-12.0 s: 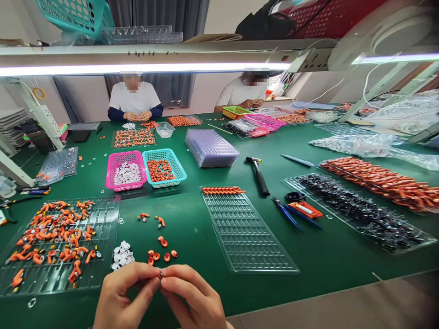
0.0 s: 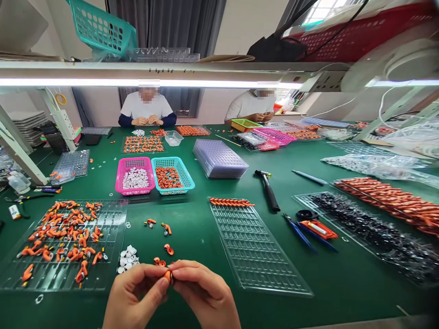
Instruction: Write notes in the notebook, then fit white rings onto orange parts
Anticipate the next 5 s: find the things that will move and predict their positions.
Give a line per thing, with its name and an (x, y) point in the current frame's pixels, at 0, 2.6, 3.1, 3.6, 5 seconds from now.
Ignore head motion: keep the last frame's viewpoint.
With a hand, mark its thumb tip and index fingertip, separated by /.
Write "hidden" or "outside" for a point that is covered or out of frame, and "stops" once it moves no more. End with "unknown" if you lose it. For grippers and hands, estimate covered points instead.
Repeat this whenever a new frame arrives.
right hand: (176, 281)/(172, 278) (171, 289)/(168, 287) (169, 289)/(166, 290) (171, 283)/(170, 285) (174, 288)/(177, 278)

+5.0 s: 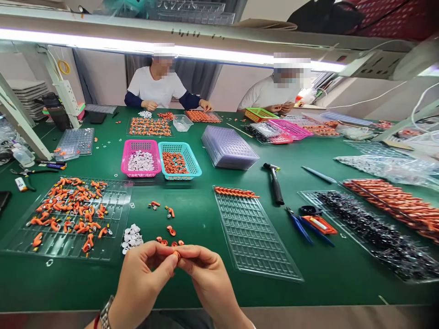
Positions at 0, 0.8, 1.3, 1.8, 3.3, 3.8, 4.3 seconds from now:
small orange plastic earpiece part: (177, 256) (178, 256) (179, 258) (178, 259) hidden hidden (190, 256)
left hand: (179, 255)/(181, 259) (180, 261)/(182, 260) (178, 264)/(182, 263) (178, 264)/(182, 265) unknown
right hand: (178, 262)/(181, 254) (181, 261)/(180, 259) (183, 263)/(181, 262) (180, 264)/(183, 265) unknown

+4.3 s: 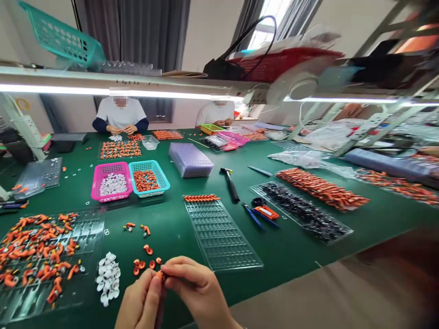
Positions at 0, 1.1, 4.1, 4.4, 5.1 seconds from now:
small orange plastic earpiece part: (160, 275) (159, 279) hidden (169, 309) (161, 295)
left hand: (162, 276)/(165, 304) (157, 284)/(160, 310) unknown
right hand: (164, 280)/(160, 271) (161, 285)/(161, 280) unknown

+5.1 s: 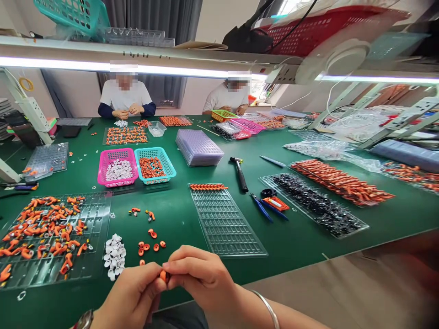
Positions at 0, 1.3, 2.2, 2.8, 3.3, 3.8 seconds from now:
small orange plastic earpiece part: (164, 275) (173, 312) (176, 305) (174, 305) outside (171, 313)
left hand: (164, 276)/(157, 303) (170, 305)/outside (168, 292)/(169, 320) (171, 303)/outside (176, 322)/outside (170, 314)/outside
right hand: (168, 279)/(158, 273) (178, 304)/(189, 320) (173, 311)/(177, 316) (176, 314)/(177, 326) outside outside/(182, 319)

